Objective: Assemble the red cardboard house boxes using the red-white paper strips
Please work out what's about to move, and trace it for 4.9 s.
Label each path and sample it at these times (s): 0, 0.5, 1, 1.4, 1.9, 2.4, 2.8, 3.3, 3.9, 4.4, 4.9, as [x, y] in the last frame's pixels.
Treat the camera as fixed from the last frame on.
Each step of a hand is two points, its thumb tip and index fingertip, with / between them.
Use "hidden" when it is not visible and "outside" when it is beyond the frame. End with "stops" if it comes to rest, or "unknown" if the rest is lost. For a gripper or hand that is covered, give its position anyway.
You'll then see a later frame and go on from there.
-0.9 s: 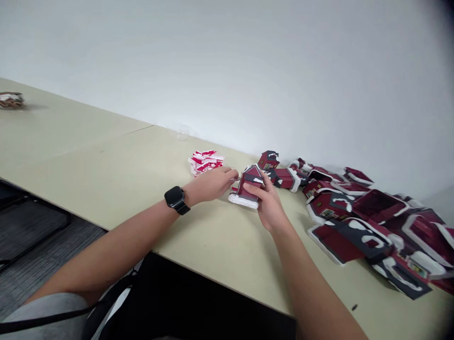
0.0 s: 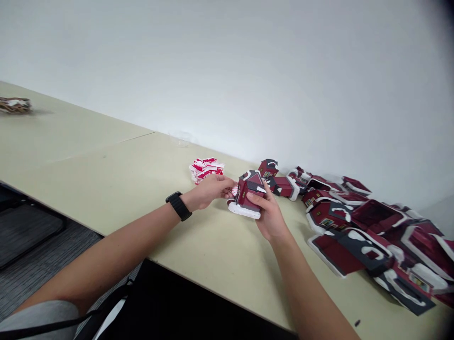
red cardboard house: [248, 195] [247, 195] [244, 197] [245, 197] [246, 191] [248, 195] [256, 201] [147, 189] outside outside hidden
red-white paper strip: [235, 191] [236, 188] [236, 188] [236, 188] [245, 183] [242, 192] [237, 195] [149, 191] hidden hidden hidden
red-white paper strip: hidden hidden hidden hidden hidden hidden hidden hidden [238, 197] [244, 189] [248, 189]
left hand: [240, 184]/[236, 191] [238, 184]/[239, 186] [237, 184]/[239, 185] [238, 184]/[236, 189] [242, 175]/[246, 178] [248, 192]/[243, 178] [246, 199]/[241, 185] [150, 188]/[141, 169] [193, 193]/[198, 189] [242, 199]/[239, 202] [252, 193]/[254, 193]
right hand: [247, 193]/[254, 174] [247, 194]/[255, 174] [243, 197]/[253, 175] [245, 197]/[252, 175] [263, 184]/[245, 183] [246, 192]/[247, 183] [247, 193]/[243, 184] [254, 185]/[235, 189] [246, 193]/[241, 193] [253, 192]/[249, 191] [251, 189]/[246, 188]

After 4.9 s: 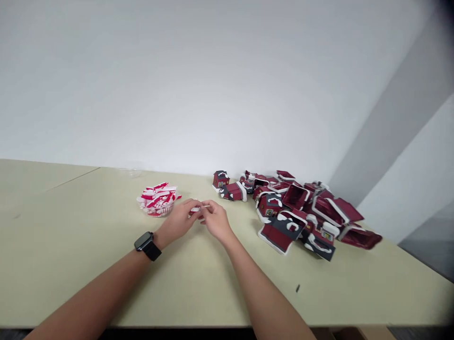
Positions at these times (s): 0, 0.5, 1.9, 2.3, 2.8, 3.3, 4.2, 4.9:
red cardboard house: [282, 230] [282, 230] [208, 229] [214, 222] [216, 223] [218, 221] [220, 221] [223, 222]
red-white paper strip: [199, 208] [200, 207] [198, 201] [211, 213] [212, 212] [209, 208] [211, 210] [212, 212]
left hand: [202, 210]/[205, 209] [203, 204]/[203, 207] [201, 204]/[204, 205] [206, 215]/[215, 208] [204, 215]/[216, 212] [204, 212]/[213, 207] [206, 213]/[214, 208] [203, 214]/[215, 215]
right hand: [201, 206]/[198, 207] [248, 204]/[244, 198] [216, 242]/[212, 217] [225, 215]/[216, 215] [227, 211]/[218, 213] [229, 210]/[218, 211] [226, 211]/[216, 213] [227, 211]/[214, 214]

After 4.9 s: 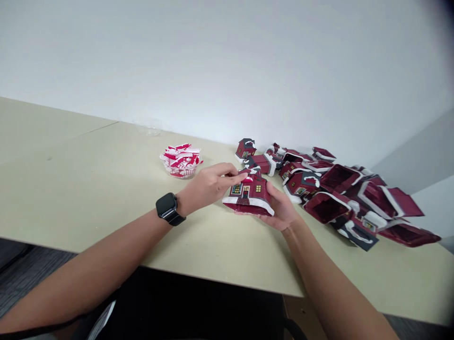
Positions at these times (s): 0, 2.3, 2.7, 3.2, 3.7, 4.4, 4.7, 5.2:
red cardboard house: [249, 192] outside outside hidden hidden hidden hidden hidden
red cardboard house: [263, 163] [263, 163] [263, 163] [264, 161] [268, 161] [245, 179] [258, 172] [257, 177]
red-white paper strip: [246, 179] outside hidden hidden hidden hidden hidden hidden
red-white paper strip: [202, 174] [202, 174] [202, 174] [202, 174] [202, 174] [208, 177] [211, 178] [215, 180]
left hand: [237, 180]/[250, 183] outside [180, 167]/[181, 151] [265, 173]/[254, 159] [261, 167]/[256, 155] [235, 164]/[233, 136] [205, 174]/[215, 177] [217, 175]/[221, 179]
right hand: [264, 181]/[243, 182] [258, 180]/[253, 165] [253, 181]/[252, 176] [281, 177]/[282, 172] [286, 176]/[286, 170] [238, 200]/[247, 170] [244, 190]/[259, 167] [257, 182]/[249, 173]

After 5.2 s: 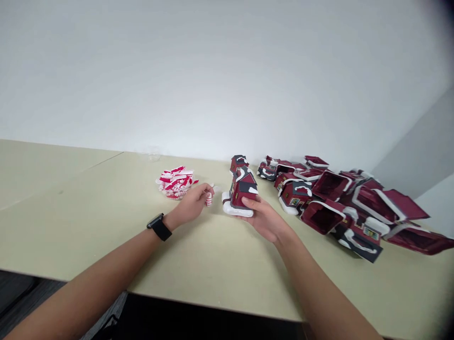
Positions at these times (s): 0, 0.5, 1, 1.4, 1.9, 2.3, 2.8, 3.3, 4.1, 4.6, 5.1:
red cardboard house: [241, 193] [248, 191] [243, 192] [242, 192] [232, 200] [223, 204] [217, 208] [217, 208] [214, 207] [210, 202] [199, 198]
red-white paper strip: [209, 198] [216, 203] [210, 200] [208, 196] [215, 200] [213, 202] [210, 205] [207, 205] [205, 202] [201, 199] [199, 189]
left hand: [209, 193]/[213, 197] [221, 203]/[221, 197] [219, 202]/[217, 195] [218, 195]/[218, 194] [222, 194]/[223, 197] [222, 194]/[222, 196] [221, 199]/[216, 200] [221, 199]/[213, 201] [220, 199]/[215, 201] [220, 199]/[216, 201] [217, 190]/[224, 192]
right hand: [241, 198]/[236, 189] [256, 187]/[247, 184] [249, 191]/[240, 187] [249, 192]/[241, 187] [240, 201]/[235, 192] [236, 206]/[231, 195] [234, 211]/[229, 197] [232, 213]/[228, 196] [231, 213]/[227, 196] [229, 213]/[225, 195] [238, 202]/[222, 204]

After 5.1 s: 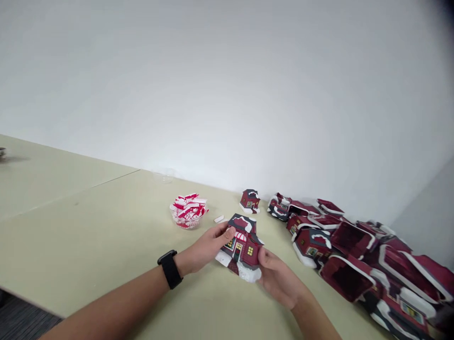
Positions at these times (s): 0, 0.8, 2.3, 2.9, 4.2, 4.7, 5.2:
red cardboard house: [242, 246] [246, 255] outside outside hidden hidden hidden
red cardboard house: [348, 279] [348, 279] [348, 279] [348, 279] [348, 279] [326, 273] [289, 267]
red-white paper strip: [240, 236] [243, 251] outside outside hidden hidden hidden
left hand: [238, 228]/[241, 229] [249, 257]/[241, 236] unknown
right hand: [258, 245]/[238, 243] [246, 253]/[242, 236] [248, 239]/[241, 246] [263, 232]/[271, 253] [345, 248]/[338, 238] [332, 278]/[332, 258] [299, 283]/[300, 247]

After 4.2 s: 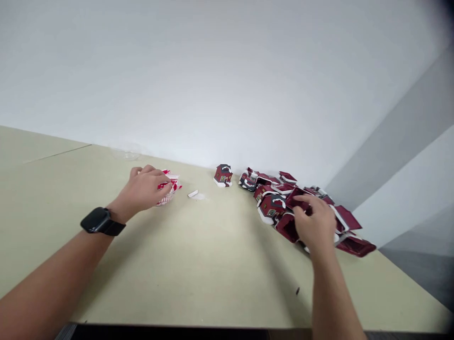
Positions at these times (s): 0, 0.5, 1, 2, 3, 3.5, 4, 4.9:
red cardboard house: [289, 227] [280, 227] [253, 227] [225, 226] [216, 227] [215, 230] [212, 233] [57, 194]
red cardboard house: [272, 207] [272, 207] [272, 207] [272, 207] [272, 207] [272, 207] [272, 207] [260, 205]
red-white paper strip: hidden hidden [178, 180] [196, 206] [209, 222] [210, 224] [206, 228] hidden
left hand: [171, 185]/[170, 189] [168, 184]/[165, 193] [177, 173]/[175, 183] [201, 205]/[199, 210] [217, 220]/[212, 220] [216, 223]/[208, 222] [212, 230]/[204, 226] unknown
right hand: [295, 207]/[290, 200] [283, 230]/[284, 216] [259, 238]/[262, 210] [235, 235]/[221, 200] [214, 245]/[221, 207] [213, 247]/[219, 209] [209, 254]/[215, 211] [250, 208]/[255, 194]

